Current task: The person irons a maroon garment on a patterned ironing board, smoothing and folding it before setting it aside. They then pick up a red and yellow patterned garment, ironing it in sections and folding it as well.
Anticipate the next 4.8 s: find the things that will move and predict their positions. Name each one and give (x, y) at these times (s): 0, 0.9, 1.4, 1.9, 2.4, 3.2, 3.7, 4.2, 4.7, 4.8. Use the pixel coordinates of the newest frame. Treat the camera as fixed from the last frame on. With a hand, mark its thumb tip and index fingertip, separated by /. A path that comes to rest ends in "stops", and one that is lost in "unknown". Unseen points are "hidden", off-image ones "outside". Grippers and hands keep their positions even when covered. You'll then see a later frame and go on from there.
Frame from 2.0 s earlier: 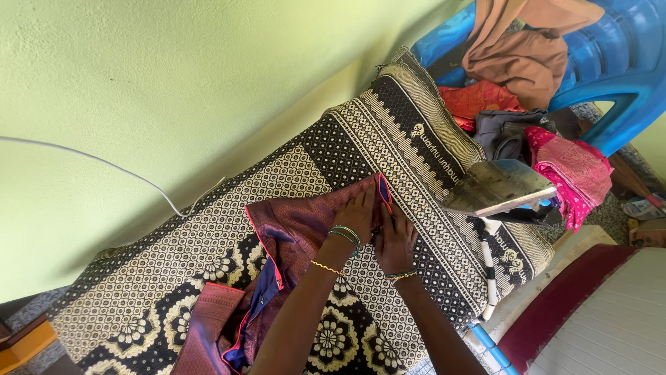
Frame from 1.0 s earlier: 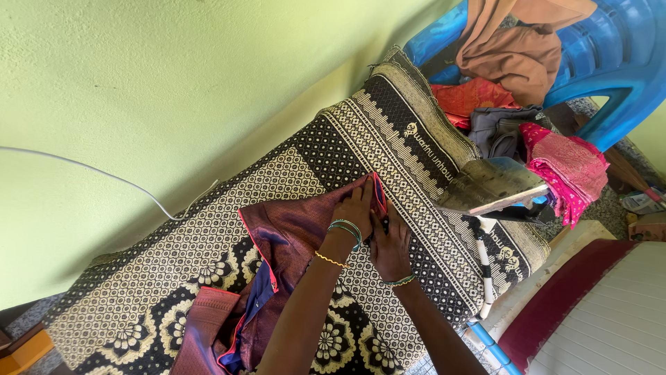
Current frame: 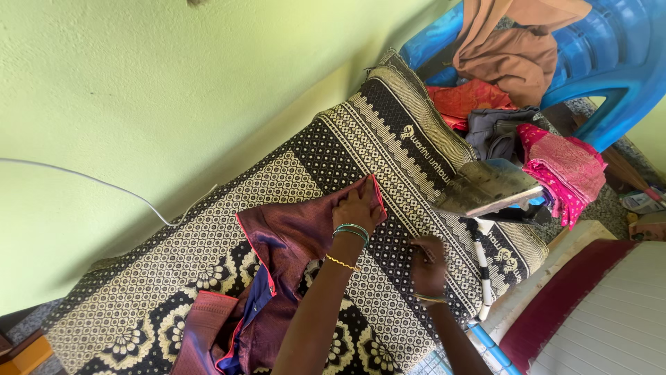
maroon blouse with red trim: (283, 257) (289, 252) (285, 260) (284, 263) (284, 273) (285, 275) (286, 270) (280, 275) stops
metal clothes iron with black handle: (494, 193) (439, 188) (376, 207) (371, 196) (374, 205) (377, 203) (375, 200) (375, 194) stops
left hand: (382, 209)/(370, 177) (312, 230)/(306, 223) (267, 217)/(220, 216) (253, 223)/(245, 225) (279, 264)/(253, 235) (274, 267)/(269, 245) (279, 265)/(270, 262) (261, 277)/(258, 257) (264, 280)/(270, 245) (265, 279)/(263, 242)
right hand: (418, 253)/(417, 240) (439, 186)/(453, 188) (376, 194)/(387, 204) (359, 167)/(381, 174) (363, 176)/(385, 184) (367, 173)/(392, 178) (368, 170)/(390, 180) stops

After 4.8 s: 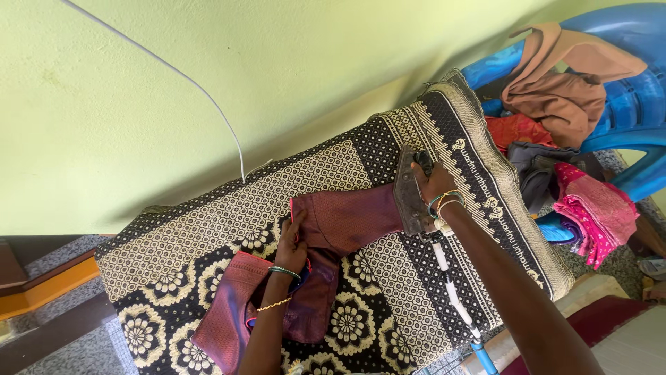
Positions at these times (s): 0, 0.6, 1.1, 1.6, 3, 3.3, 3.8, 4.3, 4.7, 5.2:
metal clothes iron with black handle: (415, 192) (414, 197) (412, 212) (396, 214) (370, 210) (358, 205) (376, 211) (437, 211) (482, 221) (491, 221)
left hand: (300, 247)/(305, 213) (320, 244)/(305, 207) (318, 245)/(303, 207) (315, 250)/(297, 210) (313, 261)/(294, 207) (312, 257)/(293, 208) (307, 254)/(291, 206) (306, 255)/(291, 206) (302, 244)/(291, 211) (293, 221)/(288, 222)
right hand: (412, 164)/(430, 177) (408, 172)/(423, 183) (405, 210)/(401, 191) (381, 208)/(388, 195) (356, 235)/(361, 214) (333, 207)/(348, 190) (354, 208)/(370, 194) (427, 190)/(438, 195) (477, 203)/(496, 207) (402, 204)/(395, 171)

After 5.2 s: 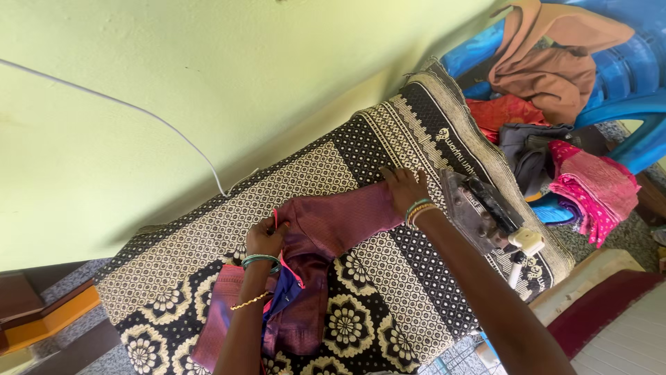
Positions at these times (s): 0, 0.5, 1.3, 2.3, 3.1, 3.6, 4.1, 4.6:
maroon blouse with red trim: (306, 254) (267, 172) (297, 222) (298, 227) (299, 222) (298, 223) (291, 221) (291, 225)
metal clothes iron with black handle: (481, 211) (481, 211) (481, 211) (481, 211) (477, 209) (475, 210) (401, 206) (369, 224)
left hand: (285, 228)/(280, 230) (254, 145)/(250, 152) (321, 268)/(323, 260) (286, 226)/(283, 222) (326, 253)/(299, 241) (325, 243)/(302, 239) (314, 241)/(286, 235) (300, 248)/(293, 247)
right hand: (392, 200)/(381, 168) (427, 95)/(427, 92) (373, 228)/(386, 197) (368, 211)/(390, 180) (473, 198)/(500, 183) (471, 197)/(482, 203) (392, 224)/(386, 197) (363, 263)/(362, 229)

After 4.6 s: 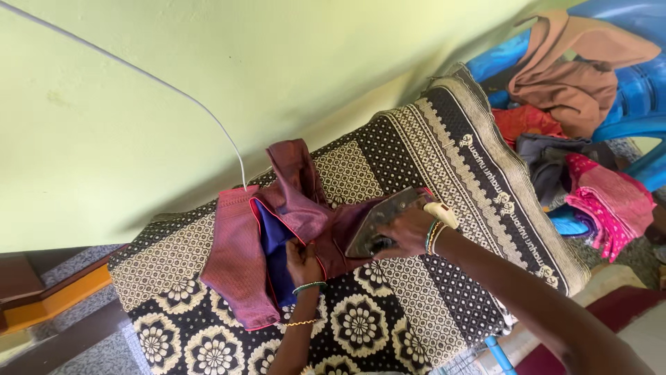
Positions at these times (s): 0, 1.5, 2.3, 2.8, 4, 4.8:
metal clothes iron with black handle: (387, 224) (387, 230) (384, 223) (383, 225) (393, 207) (419, 222)
left hand: (312, 244)/(305, 243) (326, 265)/(313, 232) (325, 264)/(311, 229) (324, 264)/(311, 228) (321, 258)/(305, 223) (374, 250)/(350, 213)
right hand: (380, 262)/(377, 229) (376, 267)/(380, 237) (365, 253)/(377, 228) (369, 259)/(376, 228) (368, 193)/(395, 190) (402, 205)/(425, 209)

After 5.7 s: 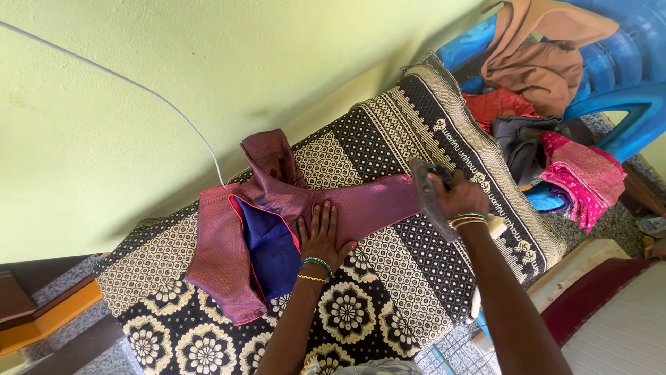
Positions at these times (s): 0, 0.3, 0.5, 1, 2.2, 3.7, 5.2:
maroon blouse with red trim: (289, 213) (289, 213) (289, 213) (289, 213) (289, 213) (346, 213) (360, 227)
metal clothes iron with black handle: (441, 199) (463, 203) (466, 202) (483, 172) (496, 168) (490, 171) (490, 171)
left hand: (356, 241)/(331, 207) (355, 240)/(331, 206) (356, 241)/(331, 207) (355, 242)/(330, 206) (305, 280)/(293, 252) (275, 258)/(260, 235) (347, 211)/(342, 211)
right hand: (431, 177)/(454, 185) (454, 184)/(478, 186) (456, 183)/(477, 193) (532, 144)/(508, 169) (545, 183)/(531, 174) (446, 185)/(454, 178) (380, 204)/(391, 210)

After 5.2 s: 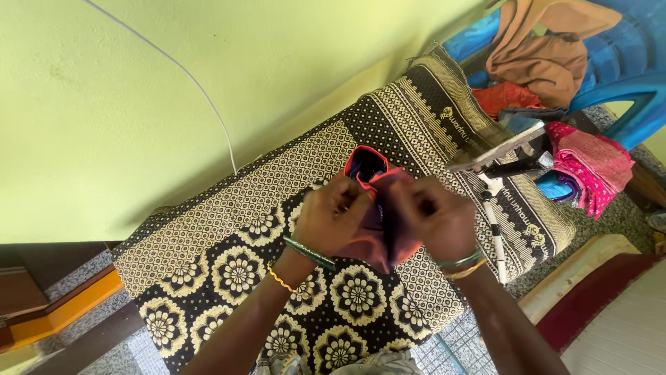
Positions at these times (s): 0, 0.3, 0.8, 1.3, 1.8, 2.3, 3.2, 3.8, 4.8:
maroon blouse with red trim: (377, 210) (373, 204) (374, 202) (354, 175) (368, 139) (347, 155) (388, 128) (320, 166) (267, 175)
left hand: (366, 194)/(360, 194) (361, 188)/(354, 184) (375, 213)/(390, 172) (320, 127)/(319, 116) (372, 147)/(346, 106) (300, 126)/(288, 108) (377, 131)/(375, 38) (249, 132)/(282, 132) (117, 146)/(161, 168)
right hand: (398, 186)/(409, 192) (393, 193)/(400, 195) (387, 204)/(386, 190) (432, 213)/(429, 208) (364, 230)/(398, 181) (501, 195)/(505, 176) (412, 53)/outside (404, 149)/(405, 137) (385, 176)/(393, 170)

